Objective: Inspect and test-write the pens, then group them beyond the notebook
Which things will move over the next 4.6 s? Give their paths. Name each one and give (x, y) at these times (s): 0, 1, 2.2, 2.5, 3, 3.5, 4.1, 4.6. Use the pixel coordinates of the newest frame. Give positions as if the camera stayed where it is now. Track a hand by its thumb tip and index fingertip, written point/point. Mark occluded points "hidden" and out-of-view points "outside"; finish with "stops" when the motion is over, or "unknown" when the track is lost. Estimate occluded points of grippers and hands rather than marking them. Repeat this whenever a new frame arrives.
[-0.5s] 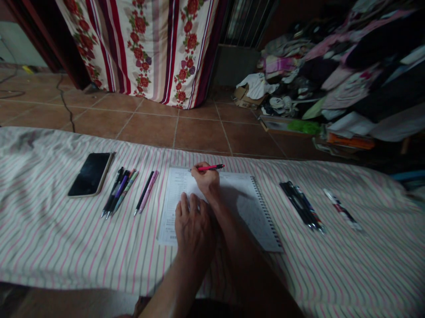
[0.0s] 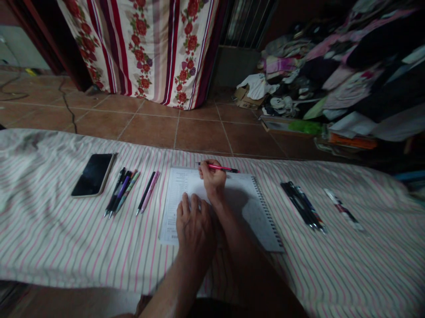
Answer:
red pen: (250, 178) (417, 218) (323, 206) (319, 208) (315, 206) (318, 209) (323, 212) (323, 212)
left hand: (204, 214)/(204, 203) (220, 229)/(218, 222) (222, 225)/(217, 217) (221, 226)/(217, 216) (220, 226)/(216, 216) (215, 220)/(214, 214) (150, 199)/(148, 195) (123, 203)/(124, 203)

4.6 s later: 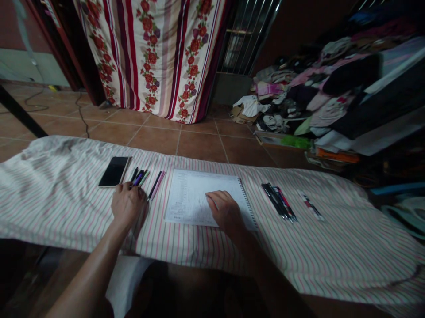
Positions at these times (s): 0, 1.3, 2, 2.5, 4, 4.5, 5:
pink pen: (159, 184) (159, 184) (159, 184) (162, 180) (186, 179) (202, 185) (220, 191)
purple pen: (138, 179) (149, 180) (150, 180) (151, 180) (148, 187) stops
green pen: (144, 178) (154, 180) (154, 180) hidden (151, 189) stops
left hand: (141, 190)/(139, 191) (152, 191)/(150, 191) (153, 191)/(154, 187) (158, 191)/(154, 190) (194, 186)/(192, 182) (211, 192)/(209, 187) (205, 187)/(207, 188)
right hand: (209, 198)/(205, 196) (215, 199)/(210, 197) (215, 198)/(210, 197) (215, 198)/(211, 197) (213, 200)/(208, 194) (218, 195)/(216, 193) (236, 190)/(232, 187)

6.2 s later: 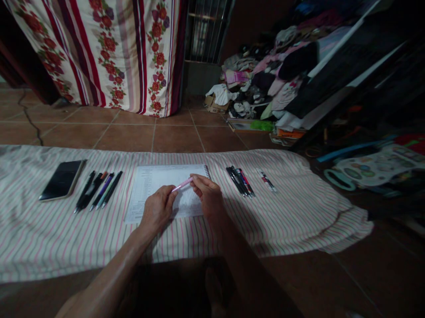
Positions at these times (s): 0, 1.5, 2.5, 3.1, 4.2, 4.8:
pink pen: (181, 186) (183, 189) (184, 192) (183, 197) (178, 196) (182, 195)
left hand: (175, 192)/(177, 190) (178, 196)/(179, 197) (181, 199)/(184, 204) (178, 205)/(179, 209) (172, 206)/(175, 212) (176, 205)/(179, 211)
right hand: (193, 176)/(191, 175) (192, 176)/(191, 179) (193, 178)/(191, 177) (195, 183)/(194, 184) (186, 181)/(184, 182) (191, 183)/(189, 183)

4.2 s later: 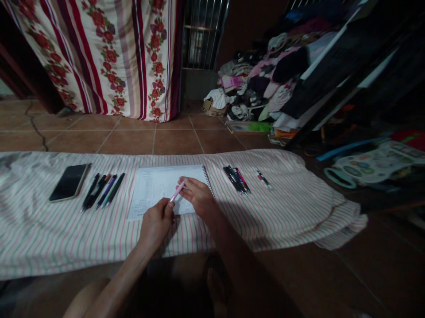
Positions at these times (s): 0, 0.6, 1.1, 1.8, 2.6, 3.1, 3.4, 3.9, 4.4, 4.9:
left hand: (171, 203)/(174, 208) (175, 202)/(178, 208) (175, 201)/(178, 207) (171, 200)/(173, 202) (173, 200)/(175, 203) (172, 200)/(174, 202) (172, 199)/(174, 203) (173, 199)/(175, 202) (174, 200)/(176, 202) (174, 200)/(175, 195)

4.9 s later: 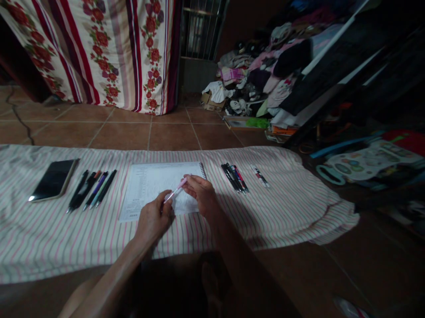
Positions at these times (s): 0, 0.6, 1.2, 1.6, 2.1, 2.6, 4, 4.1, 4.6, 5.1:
pink pen: (171, 196) (168, 198) (168, 198) (167, 198) (166, 197) (168, 198) (166, 197) (166, 197) (157, 197) (155, 197)
pink pen tip section: hidden (179, 185) (183, 179) (188, 178) (194, 183) (195, 186) hidden hidden (185, 182) (185, 182)
white pen refill: hidden hidden hidden (177, 188) (176, 188) (177, 189) (174, 189) (175, 189) (165, 189) (163, 189)
left hand: (170, 200)/(171, 194) (171, 199)/(171, 194) (168, 199)/(170, 201) (167, 199)/(169, 200) (166, 198)/(168, 199) (169, 198)/(171, 199) (167, 197)/(169, 199) (166, 197)/(168, 199) (157, 197)/(158, 198) (155, 197)/(156, 198)
right hand: (186, 176)/(184, 178) (182, 178)/(179, 179) (187, 174)/(184, 175) (193, 172)/(191, 172) (196, 175)/(197, 173) (198, 178)/(199, 174) (179, 181)/(178, 184) (181, 179)/(180, 182) (178, 186)/(177, 188) (178, 187)/(176, 187)

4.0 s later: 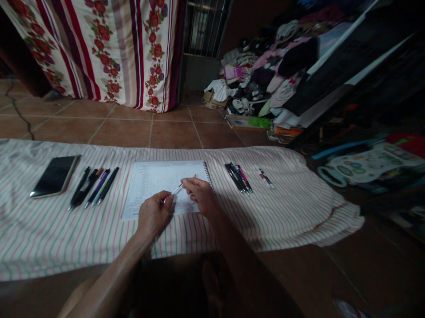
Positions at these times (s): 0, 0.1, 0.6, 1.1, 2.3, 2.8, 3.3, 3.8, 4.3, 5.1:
pink pen: (169, 196) (169, 196) (160, 196) (159, 196) (166, 198) (164, 196) hidden hidden hidden (146, 194)
white pen refill: (178, 188) (178, 188) (168, 188) (166, 187) (182, 184) (190, 180) (190, 181) (191, 182) (191, 182) (184, 182)
left hand: (171, 196)/(172, 198) (169, 197)/(171, 198) (161, 196)/(161, 197) (158, 196)/(159, 196) (170, 196)/(171, 197) (163, 198)/(165, 193) (163, 196)/(167, 191) (163, 192)/(167, 190) (163, 192)/(166, 186) (175, 194)/(174, 192)
right hand: (183, 180)/(182, 184) (185, 178)/(184, 181) (182, 185)/(180, 188) (182, 186)/(180, 186) (185, 178)/(184, 180) (199, 170)/(199, 173) (198, 171)/(197, 173) (199, 172)/(198, 174) (197, 173)/(196, 175) (183, 177)/(181, 182)

